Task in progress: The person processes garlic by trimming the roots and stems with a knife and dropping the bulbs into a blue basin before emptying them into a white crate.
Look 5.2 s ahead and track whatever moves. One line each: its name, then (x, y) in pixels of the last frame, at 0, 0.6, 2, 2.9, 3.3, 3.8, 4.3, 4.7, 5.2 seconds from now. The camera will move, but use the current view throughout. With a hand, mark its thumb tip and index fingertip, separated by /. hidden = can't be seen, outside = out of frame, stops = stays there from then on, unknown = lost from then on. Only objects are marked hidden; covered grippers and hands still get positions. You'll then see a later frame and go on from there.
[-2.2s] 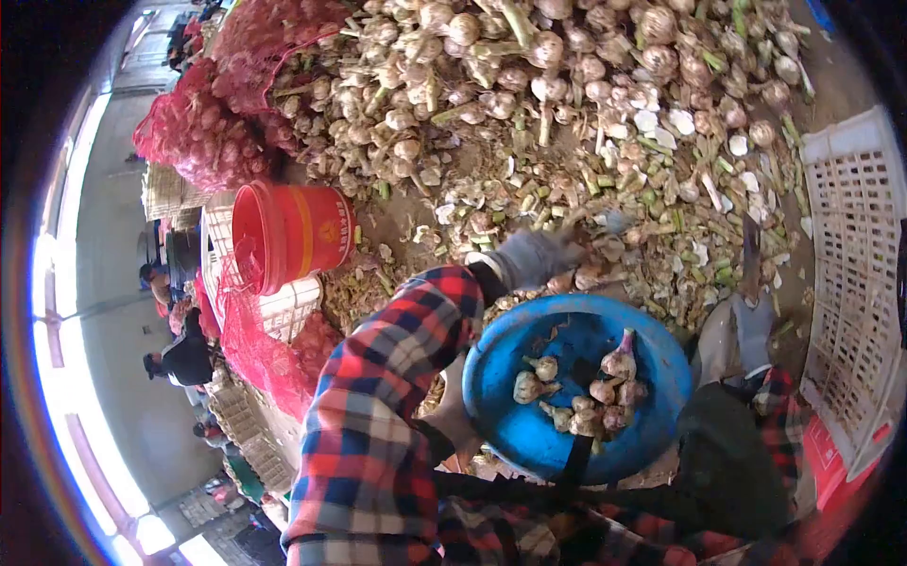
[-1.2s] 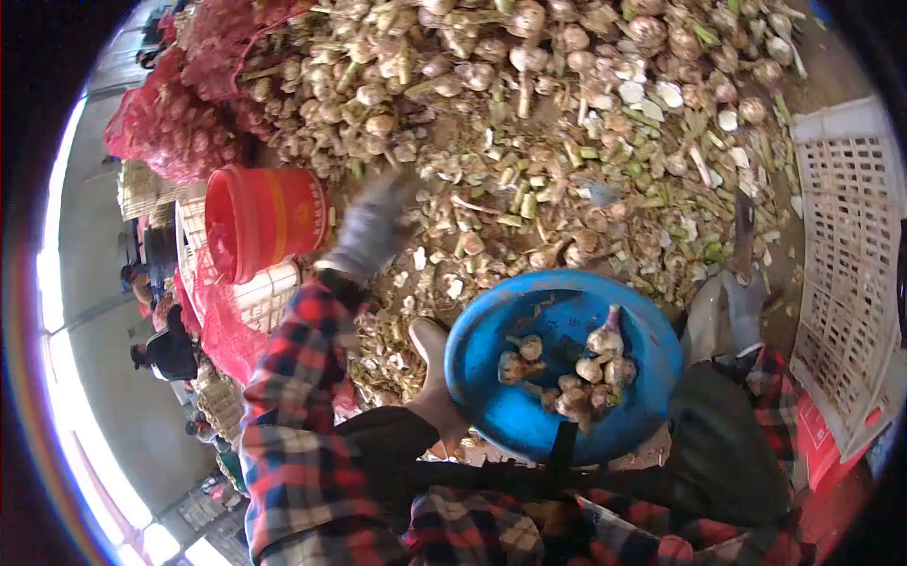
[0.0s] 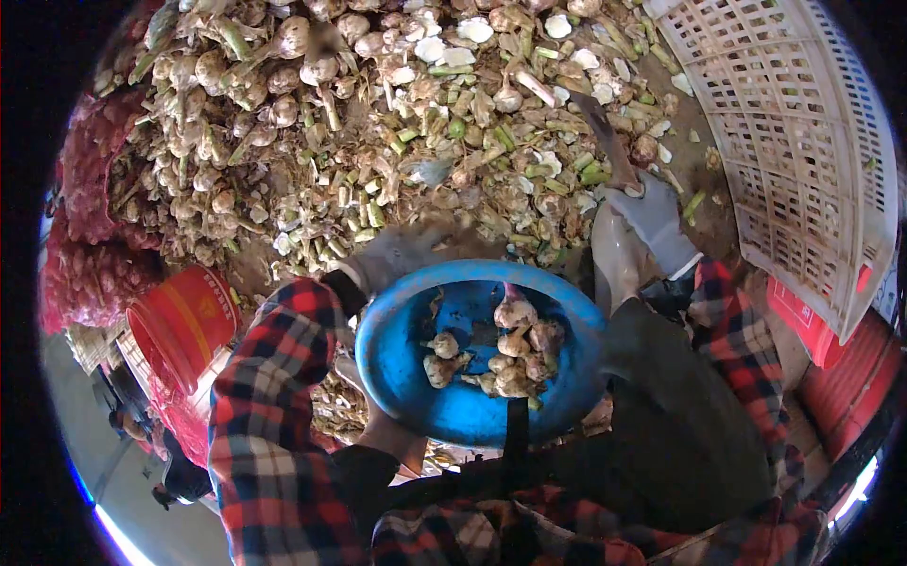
broad-bladed knife: (607, 141) (491, 222) (526, 65) (679, 130) (630, 112) (663, 98) (599, 89) (629, 117) (627, 117)
handful of garlic scraps: hidden hidden hidden hidden hidden (394, 131) (452, 122) (405, 116) (92, 342)
left hand: (434, 274)/(468, 252) (362, 241)/(365, 207) (102, 326)/(105, 302) (349, 185)/(343, 176) (501, 121)/(515, 80) (389, 144)/(413, 130) (471, 145)/(444, 119) (413, 142)/(388, 132) (98, 323)/(91, 317)
right hand: (607, 194)/(621, 173) (550, 221)/(539, 196) (529, 143)/(535, 127) (654, 162)/(672, 153) (630, 160)/(651, 142) (634, 154)/(639, 145) (590, 163)/(588, 149) (613, 172)/(614, 162) (609, 168)/(616, 160)

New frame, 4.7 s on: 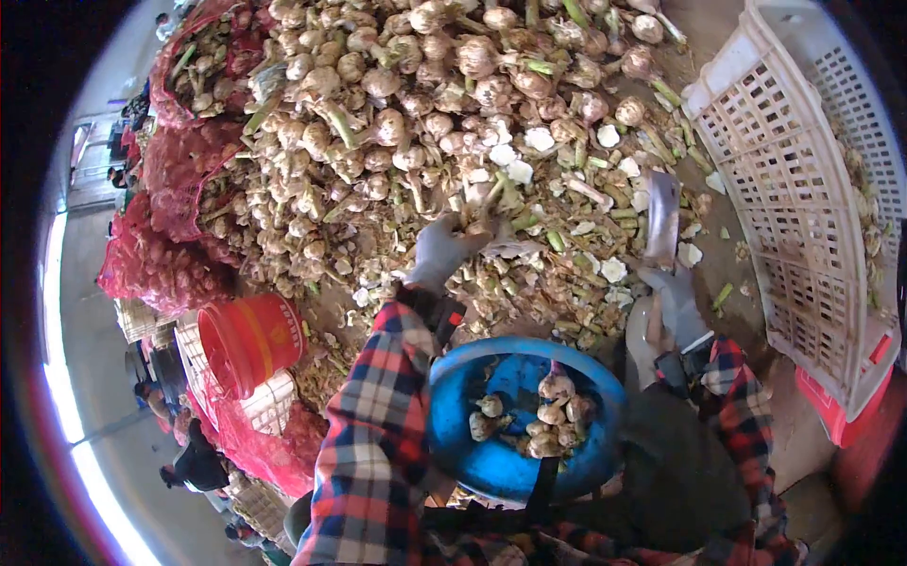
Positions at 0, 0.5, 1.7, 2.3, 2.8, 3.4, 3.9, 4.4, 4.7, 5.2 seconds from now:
handful of garlic scraps: (479, 215) (170, 325) hidden hidden hidden hidden hidden hidden hidden hidden
handful of garlic scraps: hidden hidden (474, 144) (454, 120) (484, 171) (554, 198) (487, 143) (232, 286) (192, 369) hidden
left hand: (484, 239)/(465, 225) (181, 314)/(173, 305) (470, 179)/(474, 152) (472, 156)/(474, 127) (505, 192)/(489, 158) (548, 211)/(549, 177) (490, 175)/(489, 147) (217, 298)/(235, 280) (180, 348)/(176, 340) (315, 123)/(322, 132)

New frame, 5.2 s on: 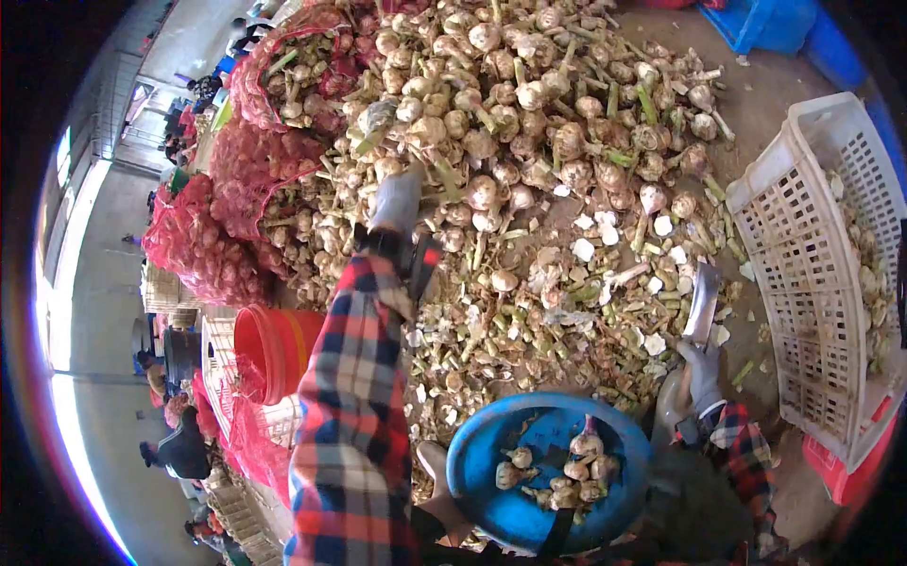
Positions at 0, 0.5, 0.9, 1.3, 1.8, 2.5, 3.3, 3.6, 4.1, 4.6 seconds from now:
garlic bulb: hidden hidden (511, 287) (528, 298) stops
large garlic bulb: hidden hidden hidden hidden (503, 216) (540, 232) stops
long-stemmed garlic bulb: hidden hidden (504, 316) (505, 334) stops
handful of garlic stalks: hidden hidden hidden hidden hidden hidden (458, 283) (434, 292) (359, 280) hidden
left hand: (424, 168)/(425, 177) (426, 204)/(431, 218) (443, 242)/(429, 237) (461, 202)/(448, 192) (492, 237)/(472, 221) (491, 211)/(475, 193) (481, 290)/(485, 276) (439, 301)/(433, 271) (367, 292)/(363, 267) (343, 312)/(344, 308)

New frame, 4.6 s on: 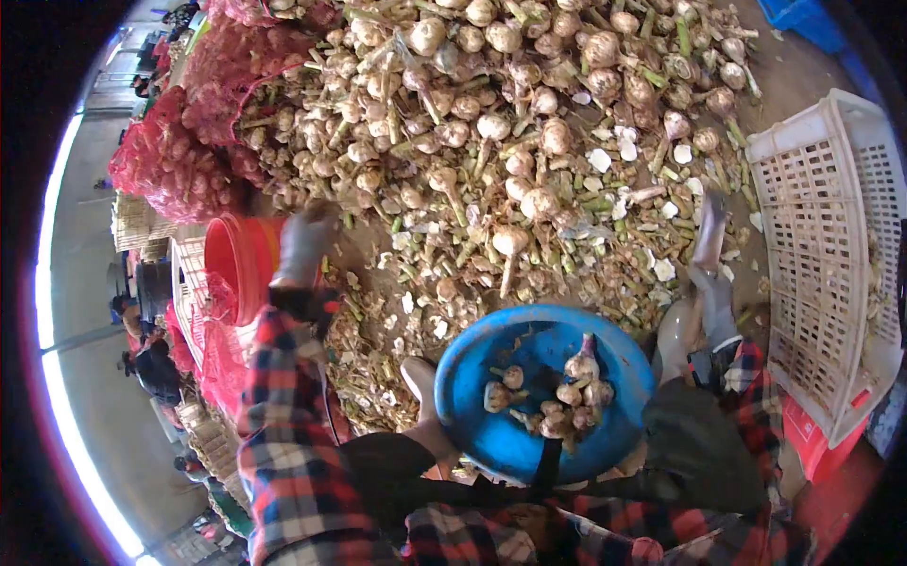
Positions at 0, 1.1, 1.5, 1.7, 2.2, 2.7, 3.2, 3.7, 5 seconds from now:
broad-bladed knife: (709, 229) (598, 231) (564, 249) (572, 248) (678, 211) (633, 195) (660, 247) (648, 242) (587, 260)
garlic bulb: (442, 180) (562, 226) (544, 226) (560, 230) (560, 242) (609, 265) (565, 322) (529, 358) (529, 358)
garlic bulb: (540, 204) (540, 204) (540, 204) (540, 204) (540, 204) (540, 204) (540, 204) (547, 222) (575, 246)
left hand: (328, 208)/(329, 204) (574, 247)/(572, 239) (546, 255)/(549, 241) (567, 263)/(575, 242) (613, 264)/(602, 224) (621, 237)/(638, 244) (611, 317)/(612, 314) (553, 217)/(553, 213) (595, 264)/(599, 253)
right hand: (695, 270)/(698, 265) (610, 268)/(622, 250) (612, 274)/(616, 254) (620, 272)/(622, 251) (668, 260)/(669, 258) (642, 258)/(640, 236) (661, 282)/(667, 272) (655, 270)/(664, 259) (632, 281)/(628, 257)

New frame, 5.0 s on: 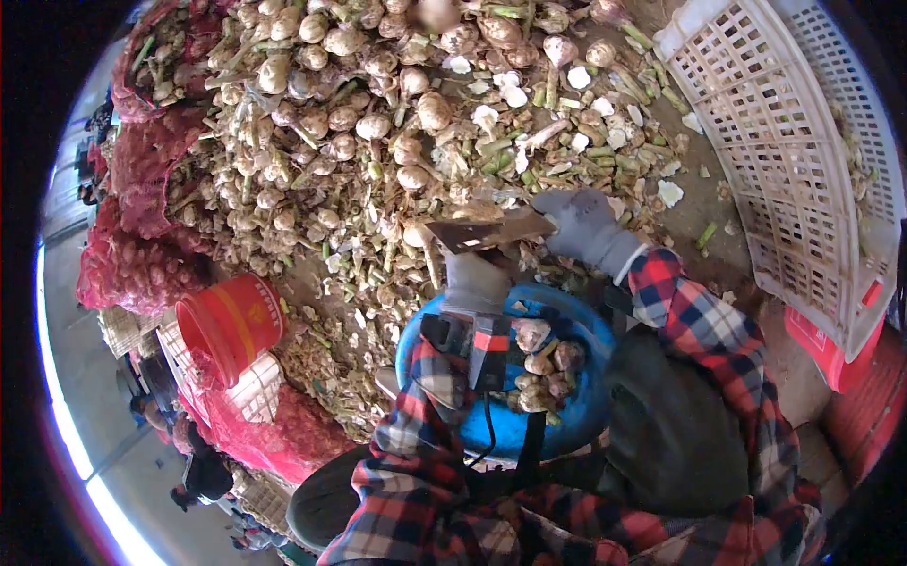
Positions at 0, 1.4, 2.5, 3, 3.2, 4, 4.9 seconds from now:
broad-bladed knife: (490, 229) (569, 179) (590, 180) (565, 147) (534, 167) (591, 178) (479, 212)
garlic bulb: (479, 216) (558, 326) stops
garlic bulb: (407, 149) (471, 223) (519, 325) (529, 321) stops
large garlic bulb: (434, 112) (434, 112) (434, 112) (451, 113) (478, 154) (468, 211) (475, 192)
left hand: (493, 232)/(497, 219) (463, 202)/(481, 207) (509, 262)/(528, 238) (451, 140)/(436, 132) (490, 174)/(486, 159) (514, 227)/(509, 198) (482, 228)/(481, 211)
right hand: (548, 235)/(536, 211) (591, 210)/(591, 199) (593, 199)/(603, 187) (582, 195)/(594, 190) (556, 194)/(565, 179) (598, 191)/(610, 178) (543, 220)/(546, 197)

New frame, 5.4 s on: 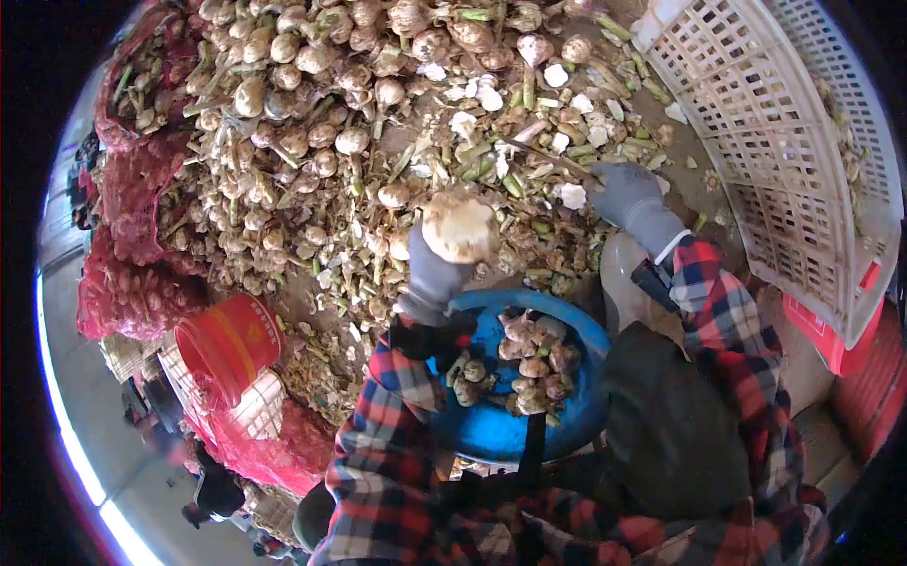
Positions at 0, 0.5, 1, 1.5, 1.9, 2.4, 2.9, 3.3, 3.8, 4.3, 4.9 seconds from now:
broad-bladed knife: (553, 158) (561, 133) (508, 179) (519, 166) (448, 214) (460, 223) (505, 199) (577, 90) (573, 189) (556, 199) (558, 196)
large garlic bulb: (459, 226) (465, 217) (507, 239) (542, 332) stops
garlic bulb: (394, 195) (394, 195) (394, 195) (398, 194) (425, 192) (457, 202) (470, 207) (551, 178) (528, 305) hidden hidden
left hand: (491, 238)/(477, 204) (497, 235)/(476, 188) (506, 228)/(511, 211) (413, 201)/(378, 190) (447, 217)/(427, 176) (473, 239)/(463, 214) (497, 225)/(472, 204) (528, 197)/(503, 150) (532, 290)/(537, 275) (276, 257)/(274, 243) (426, 261)/(414, 256)
right hand: (585, 192)/(588, 180) (564, 186)/(575, 180) (528, 202)/(532, 180) (555, 209)/(568, 194) (516, 220)/(516, 200) (525, 223)/(514, 198) (563, 207)/(556, 184) (555, 147)/(540, 146) (591, 200)/(596, 186) (578, 211)/(583, 193) (570, 213)/(579, 194)

